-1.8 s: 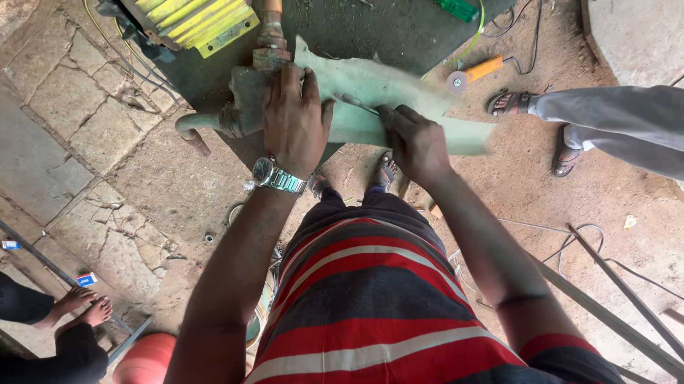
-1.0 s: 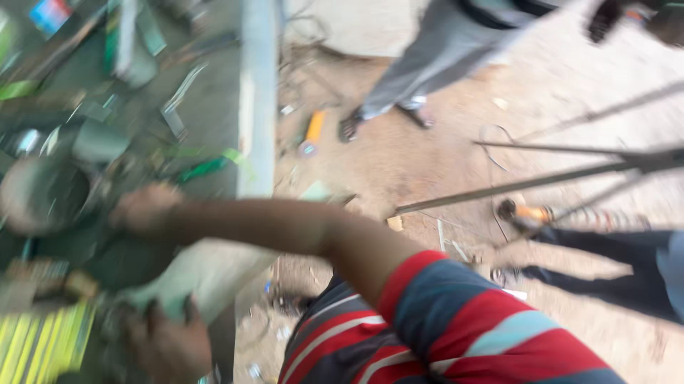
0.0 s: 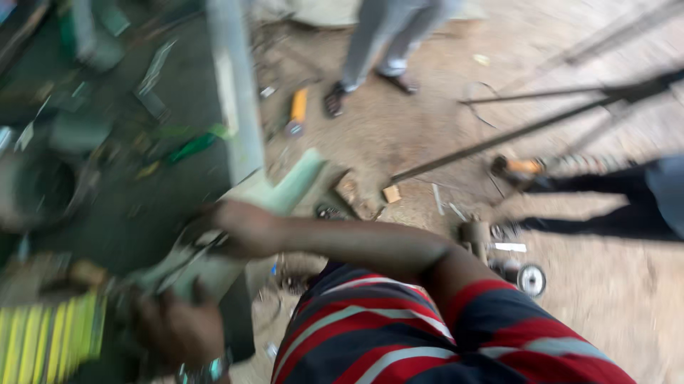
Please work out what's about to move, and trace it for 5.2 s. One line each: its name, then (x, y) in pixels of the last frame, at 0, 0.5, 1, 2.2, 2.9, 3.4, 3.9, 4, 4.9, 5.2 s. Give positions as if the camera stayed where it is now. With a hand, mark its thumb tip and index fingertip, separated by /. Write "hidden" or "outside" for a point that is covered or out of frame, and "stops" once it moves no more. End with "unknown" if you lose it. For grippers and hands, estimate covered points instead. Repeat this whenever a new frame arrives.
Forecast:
steel open-end wrench: (192, 259) (222, 253) (222, 250) (235, 203) (248, 250) (224, 269) (237, 290) (236, 297) (226, 305) (229, 304)
pale green gasket sheet: (244, 208) (231, 210) (229, 215) (225, 211) (235, 212) (234, 206) (245, 219) (244, 219) (246, 224) (246, 226)
left hand: (197, 278)/(164, 274) (200, 277)/(170, 272) (201, 272)/(183, 274) (204, 267)/(205, 240) (195, 270)/(207, 251) (184, 279)/(212, 253) (198, 294)/(209, 250) (200, 297)/(209, 252) (176, 285)/(210, 251) (174, 284)/(209, 252)
right hand: (201, 259)/(175, 245) (217, 246)/(198, 245) (214, 243)/(201, 243) (230, 219)/(208, 204) (246, 273)/(225, 255) (224, 275)/(212, 266) (249, 299)/(232, 287) (248, 310)/(233, 291) (246, 328)/(221, 306) (249, 326)/(225, 304)

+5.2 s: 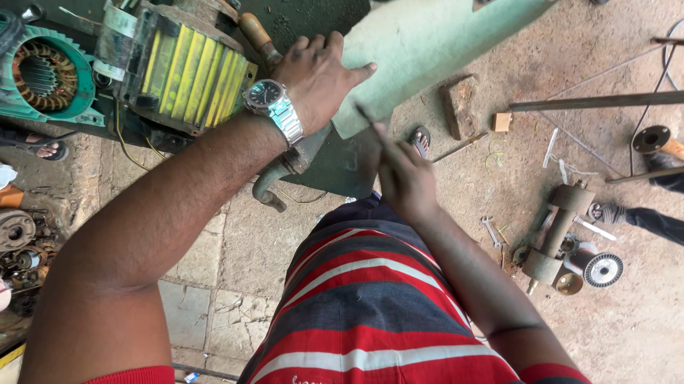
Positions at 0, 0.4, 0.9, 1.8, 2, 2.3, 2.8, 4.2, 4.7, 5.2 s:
steel open-end wrench: (377, 128) (378, 126) (381, 126) (368, 123) (370, 121) (366, 122) (365, 120) (365, 127) (365, 116) (359, 133)
pale green gasket sheet: (427, 47) (426, 49) (426, 45) (426, 48) (425, 47) (426, 48) (427, 47) (423, 49) (403, 66) (386, 82)
left hand: (326, 84)/(369, 65) (326, 78)/(364, 63) (325, 87)/(367, 63) (326, 99)/(366, 66) (330, 90)/(369, 64) (334, 91)/(369, 64) (332, 90)/(369, 65) (323, 92)/(365, 64) unknown
right hand: (384, 161)/(377, 125) (386, 157)/(386, 121) (389, 156)/(387, 121) (386, 157)/(372, 119) (388, 159)/(374, 119) (386, 158)/(371, 118) (386, 157)/(370, 119) (367, 139)/(363, 116) (361, 122)/(358, 111) (364, 143)/(347, 113)

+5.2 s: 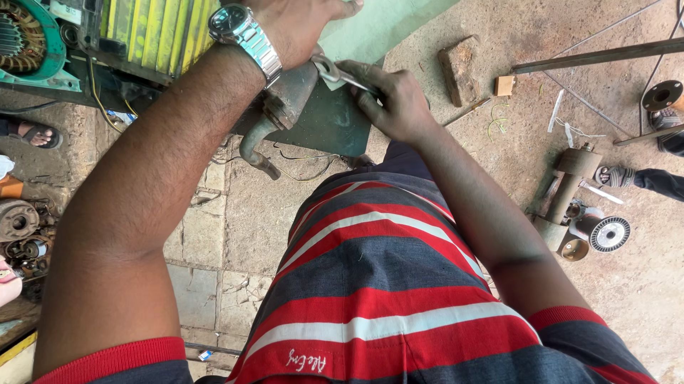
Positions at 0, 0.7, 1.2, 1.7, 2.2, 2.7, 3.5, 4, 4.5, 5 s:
steel open-end wrench: (355, 82) (362, 94) (365, 82) (360, 82) (370, 74) (358, 78) (366, 78) (368, 75) stops
pale green gasket sheet: (383, 23) (397, 19) (387, 27) (385, 31) (394, 24) (402, 14) (402, 11) (402, 10) stops
left hand: (321, 43)/(353, 0) (332, 57)/(354, 2) (323, 58)/(352, 8) (321, 52)/(356, 6) (319, 54)/(353, 7) (315, 56)/(349, 9) (313, 46)/(355, 6) (320, 59)/(354, 6) (320, 56)/(355, 5) (317, 45)/(355, 2)
right hand: (361, 94)/(340, 58) (379, 116)/(364, 82) (378, 115)/(365, 76) (377, 117)/(363, 77) (383, 105)/(378, 70) (378, 116)/(363, 75) (385, 117)/(367, 72) (382, 105)/(376, 67) (384, 106)/(374, 66) (390, 97)/(373, 63)

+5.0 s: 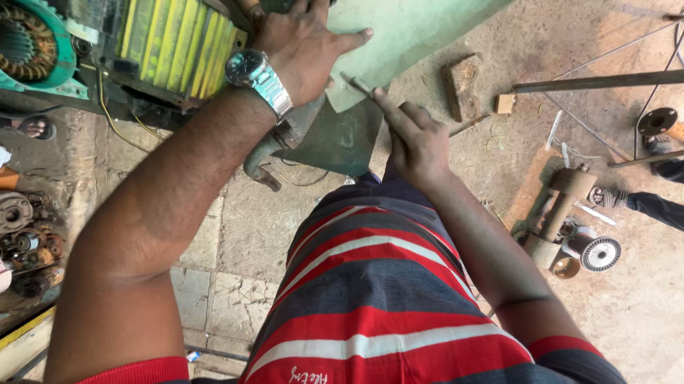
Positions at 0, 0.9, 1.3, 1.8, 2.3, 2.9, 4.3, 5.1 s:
steel open-end wrench: (374, 96) (363, 95) (370, 96) (362, 95) (408, 60) hidden (440, 49) (402, 55)
pale green gasket sheet: (411, 32) (421, 21) (426, 17) (425, 15) (427, 11) (401, 22) outside outside
left hand: (325, 65)/(364, 27) (327, 62)/(362, 27) (319, 57)/(362, 27) (329, 73)/(360, 31) (316, 76)/(363, 32) (345, 76)/(357, 36) (343, 63)/(359, 16) (337, 57)/(363, 26)
right hand: (394, 120)/(380, 88) (387, 127)/(371, 92) (391, 123)/(377, 88) (389, 129)/(370, 94) (423, 89)/(419, 58) outside (428, 64)/(431, 48) (395, 63)/(395, 41)

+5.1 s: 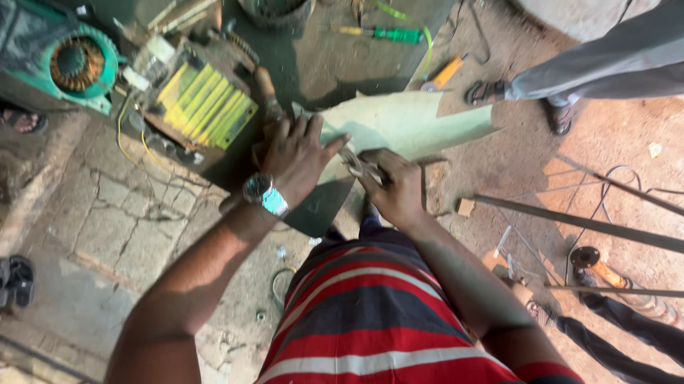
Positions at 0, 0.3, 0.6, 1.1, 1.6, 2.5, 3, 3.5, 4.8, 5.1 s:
steel open-end wrench: (366, 169) (335, 174) (301, 183) (295, 182) (344, 167) (299, 14) hidden hidden (378, 140) (385, 126)
pale green gasket sheet: (395, 126) (396, 128) (380, 130) (366, 124) (373, 123) (380, 125) (391, 128) stops
rusty round metal bowl: (276, 9) (276, 9) (276, 9) (276, 9) (276, 9) outside hidden hidden hidden hidden
left hand: (319, 151)/(346, 136) (323, 160)/(346, 136) (299, 154)/(332, 138) (297, 145)/(323, 134) (312, 158)/(334, 135) (325, 156)/(344, 127) (322, 167)/(346, 131) (321, 172)/(345, 132) (323, 160)/(343, 127) (325, 166)/(343, 125)
right hand: (360, 172)/(362, 158) (333, 179)/(334, 166) (320, 193)/(314, 170) (310, 190)/(307, 170) (353, 184)/(349, 166) (310, 14)/outside unknown

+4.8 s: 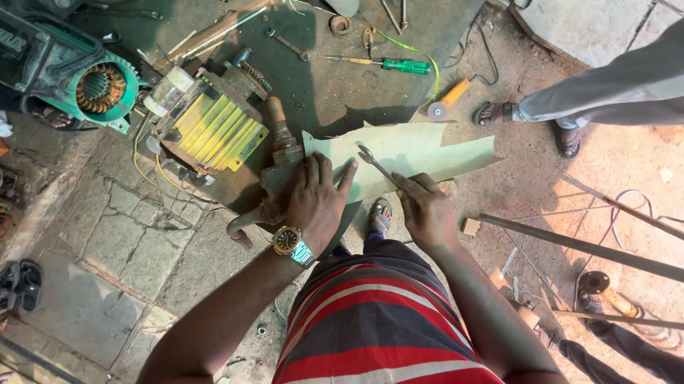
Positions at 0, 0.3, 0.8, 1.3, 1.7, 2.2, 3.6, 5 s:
steel open-end wrench: (385, 173) (393, 160) (329, 22) outside (371, 62) (361, 62) (387, 174) (380, 181)
pale green gasket sheet: (398, 158) (397, 158) (382, 159) (397, 157) (394, 158) (391, 152) (386, 156) (386, 148)
left hand: (330, 189)/(351, 158) (333, 195)/(351, 157) (345, 194)/(351, 156) (342, 192)/(353, 155) (343, 194)/(353, 156) (338, 193)/(353, 156) (328, 190)/(348, 160) (325, 159)/(347, 134)
right hand: (399, 194)/(393, 173) (402, 181)/(398, 166) (328, 32)/(343, 17) (352, 6)/outside (380, 77)/(386, 60) (374, 68)/(377, 53) (405, 215)/(394, 174) (384, 211)/(386, 190)

